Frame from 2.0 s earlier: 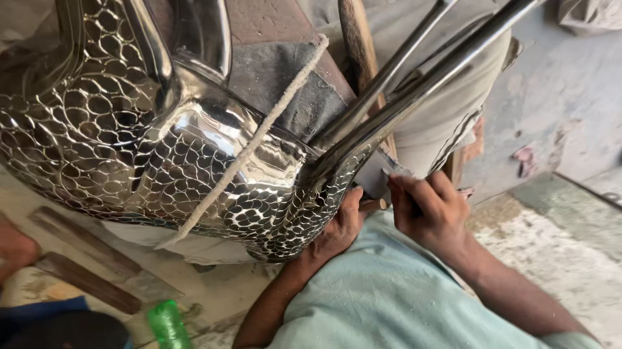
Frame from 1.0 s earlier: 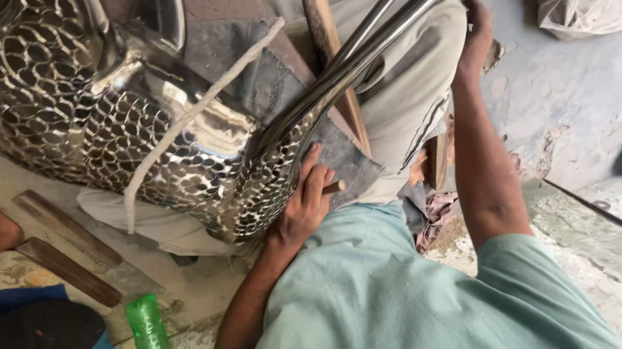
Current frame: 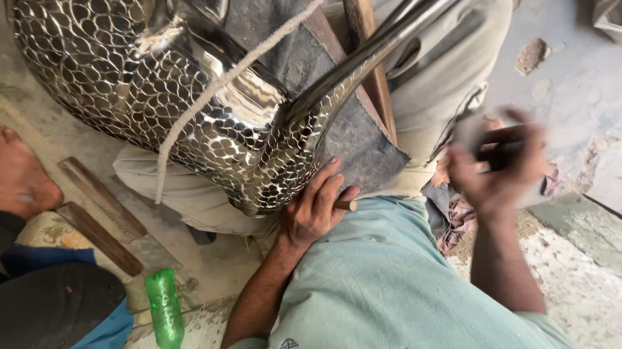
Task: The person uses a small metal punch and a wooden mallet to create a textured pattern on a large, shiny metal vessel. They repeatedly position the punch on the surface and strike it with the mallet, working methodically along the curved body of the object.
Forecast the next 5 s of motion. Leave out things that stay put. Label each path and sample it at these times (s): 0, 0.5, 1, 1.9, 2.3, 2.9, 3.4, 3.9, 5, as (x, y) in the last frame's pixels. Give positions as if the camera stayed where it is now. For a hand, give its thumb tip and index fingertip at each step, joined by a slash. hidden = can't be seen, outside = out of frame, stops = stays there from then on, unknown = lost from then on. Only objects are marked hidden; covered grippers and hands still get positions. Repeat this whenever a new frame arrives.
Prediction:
small metal punch: hidden (404, 151) (397, 173) (395, 174) (386, 162) (390, 161) (398, 170) (396, 156) hidden
wooden mallet stick: (345, 206) (355, 185) (364, 181) (371, 186) (373, 185) (381, 187) (389, 186) (394, 184) (391, 178)
gray-brown sharpening stone: (491, 143) (361, 154) (361, 154) (361, 154) (361, 154) hidden hidden hidden hidden
left hand: (358, 189)/(337, 174) (369, 185)/(337, 153) (370, 179)/(350, 146) (365, 186)/(352, 161) (359, 181)/(353, 160) (360, 180)/(355, 166) (375, 180)/(363, 169) (381, 182)/(363, 167) (378, 174)/(357, 167)
right hand: (448, 131)/(495, 100) (415, 176)/(405, 150) (403, 187)/(397, 171) (402, 177)/(396, 171) (399, 175)/(393, 170) (401, 172)/(397, 168) (406, 167)/(402, 163) (409, 172)/(406, 170) (406, 168)/(400, 164)

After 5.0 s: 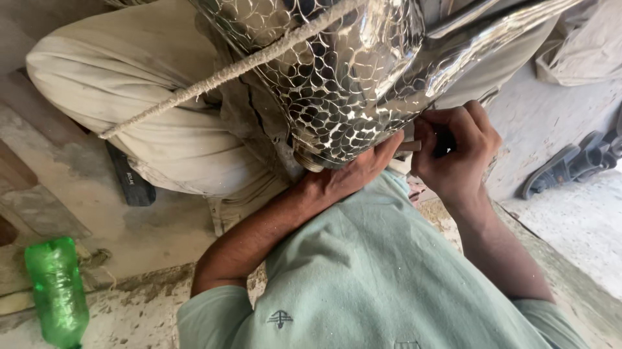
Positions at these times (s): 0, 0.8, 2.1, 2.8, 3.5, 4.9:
wooden mallet stick: (410, 146) (410, 148) (410, 145) (410, 144) (410, 145) (404, 169)
left hand: (397, 140)/(375, 129) (401, 143)/(394, 113) (391, 138)/(375, 127) (390, 135)/(380, 119) (390, 133)/(371, 124) (394, 153)/(379, 135)
right hand: (433, 138)/(430, 133) (435, 133)/(432, 131) (433, 130)/(431, 131) (433, 131)/(430, 129) (432, 128)/(431, 128) (425, 152)/(424, 141)

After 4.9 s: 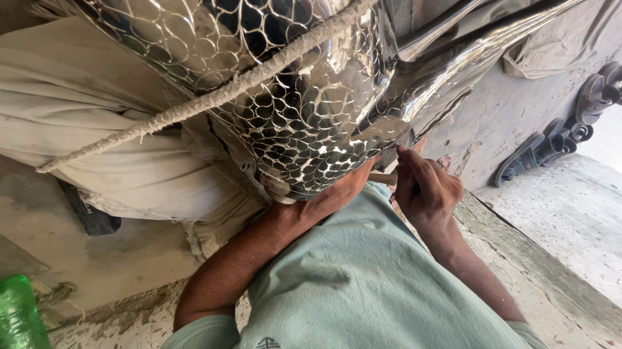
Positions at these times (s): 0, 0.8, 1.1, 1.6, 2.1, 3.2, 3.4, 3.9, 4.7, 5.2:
wooden mallet stick: (383, 178) (389, 173) (389, 172) (389, 168) (387, 171) (389, 171) (389, 172) (390, 167) (383, 170) (381, 178)
left hand: (373, 162)/(357, 144) (372, 144)/(356, 119) (368, 145)/(358, 125) (368, 147)/(350, 131) (366, 142)/(356, 126) (368, 149)/(355, 128) (369, 143)/(353, 128) (365, 143)/(352, 134) (360, 147)/(347, 148) (364, 163)/(361, 146)
right hand: (404, 160)/(402, 150) (405, 141)/(403, 141) (407, 139)/(406, 141) (409, 141)/(402, 138) (405, 136)/(403, 137) (411, 137)/(405, 137) (410, 137)/(408, 141) (414, 133)/(410, 134) (401, 160)/(407, 141) (400, 165)/(407, 146)

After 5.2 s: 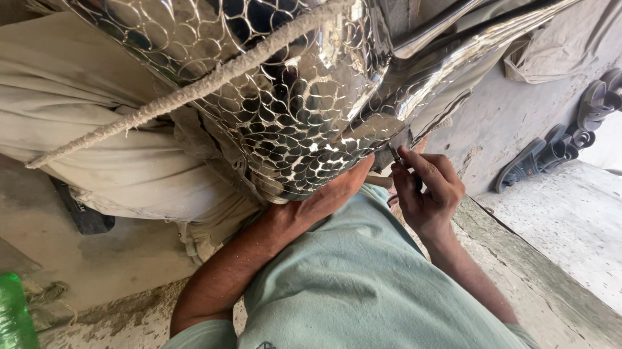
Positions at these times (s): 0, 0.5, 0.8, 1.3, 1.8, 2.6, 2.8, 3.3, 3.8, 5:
small metal punch: (398, 159) (395, 163) (396, 161) (397, 145) (394, 147) (399, 145) (398, 139) (398, 141) (401, 132) (399, 142)
left hand: (363, 164)/(360, 147) (364, 161)/(361, 136) (363, 161)/(356, 135) (362, 160)/(352, 138) (365, 158)/(349, 147) (353, 154)/(341, 165) (349, 156)/(336, 164) (348, 154)/(334, 162) (352, 151)/(338, 162) (353, 151)/(341, 144)
right hand: (399, 167)/(406, 147) (401, 164)/(399, 151) (398, 161)/(404, 153) (402, 149)/(403, 148) (401, 142)/(403, 143) (404, 142)/(403, 144) (403, 139)/(405, 141) (402, 141)/(402, 145) (401, 136)/(402, 142) (404, 139)/(404, 135)

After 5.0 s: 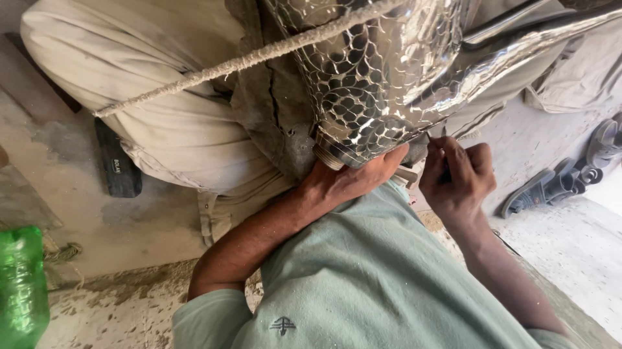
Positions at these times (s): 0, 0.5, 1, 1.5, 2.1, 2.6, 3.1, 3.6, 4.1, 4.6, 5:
small metal punch: (431, 140) (431, 141) (431, 142) (419, 173) (383, 182) (394, 183) (396, 182) (374, 192) (390, 191) (385, 189) (419, 150)
wooden mallet stick: (406, 174) (405, 174) (406, 175) (377, 223) (354, 213) (358, 215) (362, 213) (331, 194) (347, 216) (340, 227) (378, 206)
left hand: (389, 142)/(379, 135) (389, 144)/(371, 148) (391, 145)/(377, 145) (379, 182)/(385, 164) (382, 191)/(388, 175) (390, 194)/(397, 181) (394, 193)/(401, 179) (372, 179)/(374, 177) (387, 199)/(394, 186) (380, 204)/(392, 200) (385, 182)/(398, 163)
right hand: (437, 138)/(438, 133) (436, 135)/(441, 129) (438, 135)/(439, 134) (404, 172)/(418, 151) (369, 187)/(374, 170) (377, 182)/(382, 170) (378, 180)/(383, 169) (370, 208)/(370, 184) (376, 195)/(379, 176) (379, 192)/(381, 176) (407, 158)/(429, 142)

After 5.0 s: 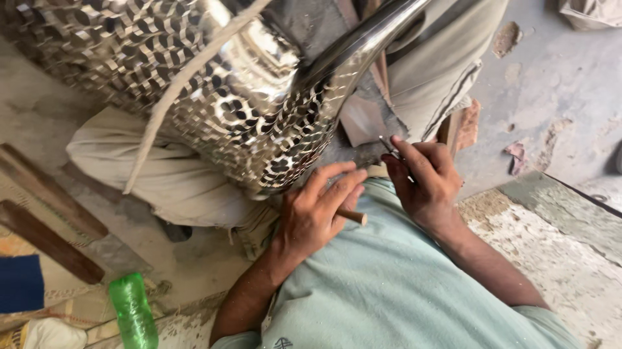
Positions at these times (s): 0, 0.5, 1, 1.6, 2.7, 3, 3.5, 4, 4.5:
small metal punch: (391, 148) (380, 155) (383, 146) (387, 136) hidden hidden hidden hidden hidden
wooden mallet stick: (353, 216) (357, 202) (359, 201) (365, 195) (369, 194) (366, 198) stops
left hand: (359, 190)/(361, 171) (349, 169)/(359, 151) (349, 169)/(360, 149) (359, 167)/(368, 142) (356, 164)/(355, 148) (351, 166)/(350, 164) (348, 170)/(348, 167) (350, 169)/(354, 161) (351, 170)/(350, 168)
right hand: (386, 158)/(394, 139) (385, 170)/(384, 151) (385, 147)/(383, 138) (390, 141)/(388, 135) (386, 134)/(383, 137) (378, 140)/(377, 140) (379, 142)/(376, 141) (385, 138)/(381, 140) (386, 137)/(383, 142)

